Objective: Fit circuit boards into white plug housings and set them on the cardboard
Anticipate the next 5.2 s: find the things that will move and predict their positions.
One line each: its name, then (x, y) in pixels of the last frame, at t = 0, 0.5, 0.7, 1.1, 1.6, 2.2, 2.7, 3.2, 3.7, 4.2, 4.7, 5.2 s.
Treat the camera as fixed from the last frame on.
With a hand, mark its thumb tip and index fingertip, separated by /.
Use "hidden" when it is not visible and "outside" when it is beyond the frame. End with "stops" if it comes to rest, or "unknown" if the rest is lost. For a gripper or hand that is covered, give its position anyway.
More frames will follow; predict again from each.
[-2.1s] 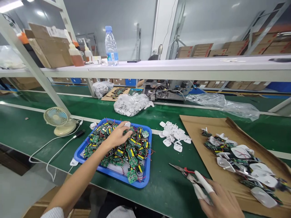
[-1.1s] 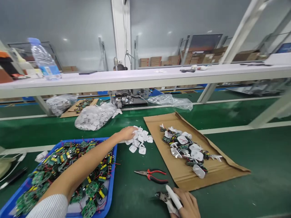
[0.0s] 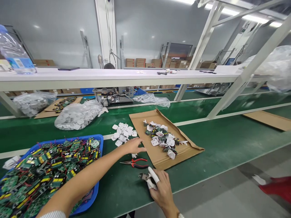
white-handled wire cutters: (146, 177) (151, 178) (147, 168) (132, 161) (115, 170) (108, 170) (95, 183) (101, 168) (101, 178) (102, 175) (103, 177) (105, 182)
white plug housing with wired circuit board: (134, 155) (128, 151) (127, 146) (115, 164) (98, 165) (89, 170) (88, 176) (83, 178) (79, 176) (82, 176) (85, 177) (85, 181)
left hand: (144, 149)/(143, 143) (132, 153)/(131, 149) (127, 151)/(130, 149) (117, 165)/(121, 158) (97, 168)/(100, 158) (84, 167)/(89, 165) (88, 175)/(85, 178) (82, 178)/(87, 193) (78, 175)/(87, 182) (83, 176)/(89, 185) (85, 179)/(89, 191) (83, 184)/(83, 199)
right hand: (154, 180)/(149, 168) (152, 179)/(150, 165) (141, 167)/(143, 156) (123, 166)/(125, 158) (104, 175)/(109, 168) (96, 177)/(101, 169) (97, 178)/(89, 174) (92, 175)/(94, 169) (103, 183)/(100, 179) (111, 175)/(110, 180) (113, 175)/(112, 181) (112, 183)/(104, 182)

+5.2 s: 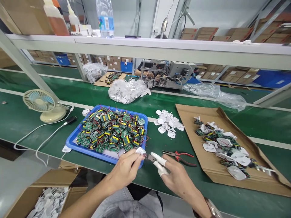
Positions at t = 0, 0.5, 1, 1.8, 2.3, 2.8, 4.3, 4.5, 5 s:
white-handled wire cutters: (155, 161) (153, 159) (152, 158) (160, 155) (172, 164) (182, 173) (199, 178) (198, 170) (160, 150)
white plug housing with wired circuit board: (140, 152) (141, 153) (142, 152) (129, 136) (101, 104) (153, 120) hidden hidden hidden
white plug housing with wired circuit board: hidden hidden hidden hidden hidden hidden (197, 133) (175, 137) (146, 147)
left hand: (140, 154)/(139, 166) (141, 156)/(140, 169) (142, 157)/(142, 170) (130, 141)/(133, 146) (105, 104)/(105, 112) (150, 120)/(157, 117) (203, 128)/(199, 136) (176, 128)/(174, 136) (148, 140)/(145, 147)
right hand: (163, 167)/(154, 161) (165, 164)/(159, 163) (162, 161)/(162, 169) (169, 163)/(163, 152) unknown

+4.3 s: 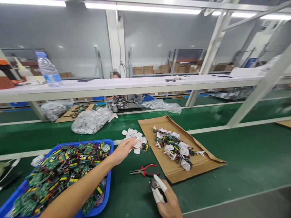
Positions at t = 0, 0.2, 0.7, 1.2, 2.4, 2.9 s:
white-handled wire cutters: (156, 185) (149, 177) (114, 172) (113, 175) (117, 190) (142, 183)
white plug housing with wired circuit board: (138, 144) (120, 154) (96, 175) (98, 177) (105, 179) (112, 170)
left hand: (138, 139)/(141, 146) (117, 146)/(121, 153) (95, 167)/(98, 176) (97, 173)/(103, 171) (103, 174)/(113, 172) (112, 168)/(118, 164)
right hand: (158, 188)/(155, 174) (145, 179)/(144, 167) (124, 172)/(117, 168) (122, 174)/(122, 179) (113, 191)/(112, 191) (149, 187)/(142, 176)

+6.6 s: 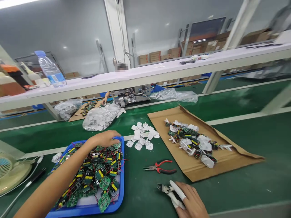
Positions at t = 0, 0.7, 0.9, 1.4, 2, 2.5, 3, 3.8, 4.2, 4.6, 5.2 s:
white-handled wire cutters: (166, 190) (168, 191) (170, 191) (180, 190) (127, 178) (126, 175) (129, 175) (127, 171) (128, 173) (129, 174) (131, 178)
white plug housing with wired circuit board: hidden hidden (185, 139) (146, 153) (123, 168) (118, 170) (120, 171) (112, 173) (111, 173) (113, 174) (114, 179)
right hand: (181, 196)/(171, 187) (179, 196)/(174, 182) (180, 197)/(176, 183) (177, 191)/(176, 176) (131, 180)/(126, 171) (117, 178)/(121, 170) (118, 175)/(123, 168) (122, 174)/(122, 166) (137, 174)/(136, 178) (140, 176)/(138, 179) (141, 179)/(137, 181)

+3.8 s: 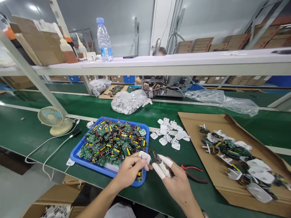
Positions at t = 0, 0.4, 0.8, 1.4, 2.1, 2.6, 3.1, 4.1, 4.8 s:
white-handled wire cutters: (160, 162) (158, 163) (158, 164) (159, 169) (157, 168) (155, 168) (156, 169) hidden hidden
white plug housing with wired circuit board: (145, 157) (143, 157) (144, 159) (146, 163) (145, 163) (145, 163) (145, 163) (116, 136) (104, 117)
left hand: (146, 157)/(149, 171) (145, 158)/(149, 170) (147, 161)/(152, 174) (146, 166)/(147, 178) (145, 164)/(148, 179) (145, 165)/(149, 177) (147, 166)/(151, 176) (120, 144)/(122, 140) (106, 121)/(110, 120)
right hand: (155, 163)/(154, 155) (168, 168)/(167, 171) (170, 171)/(168, 173) (171, 174)/(166, 174) (168, 173)/(169, 180) (167, 173)/(167, 179) (166, 173)/(166, 181) unknown

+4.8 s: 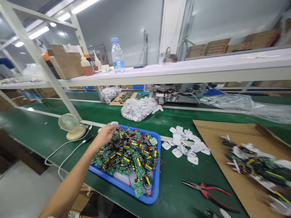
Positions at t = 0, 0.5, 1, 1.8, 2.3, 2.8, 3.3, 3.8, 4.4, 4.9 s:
white-handled wire cutters: hidden outside outside outside (218, 207) (180, 185) (176, 178) (172, 181) (185, 189) (173, 185)
white plug housing with wired circuit board: (115, 124) (173, 141) hidden hidden hidden hidden hidden hidden hidden hidden
white plug housing with wired circuit board: hidden hidden hidden (235, 157) (190, 180) (171, 177) (157, 173) (155, 171) (154, 173) (155, 176)
left hand: (116, 128)/(120, 127) (172, 143)/(177, 143) (175, 152)/(182, 136) (235, 151)/(238, 154) (191, 174)/(189, 172) (169, 185)/(169, 189) (159, 175)/(165, 191) (157, 174)/(164, 191) (154, 177)/(160, 191) (154, 180)/(158, 198)

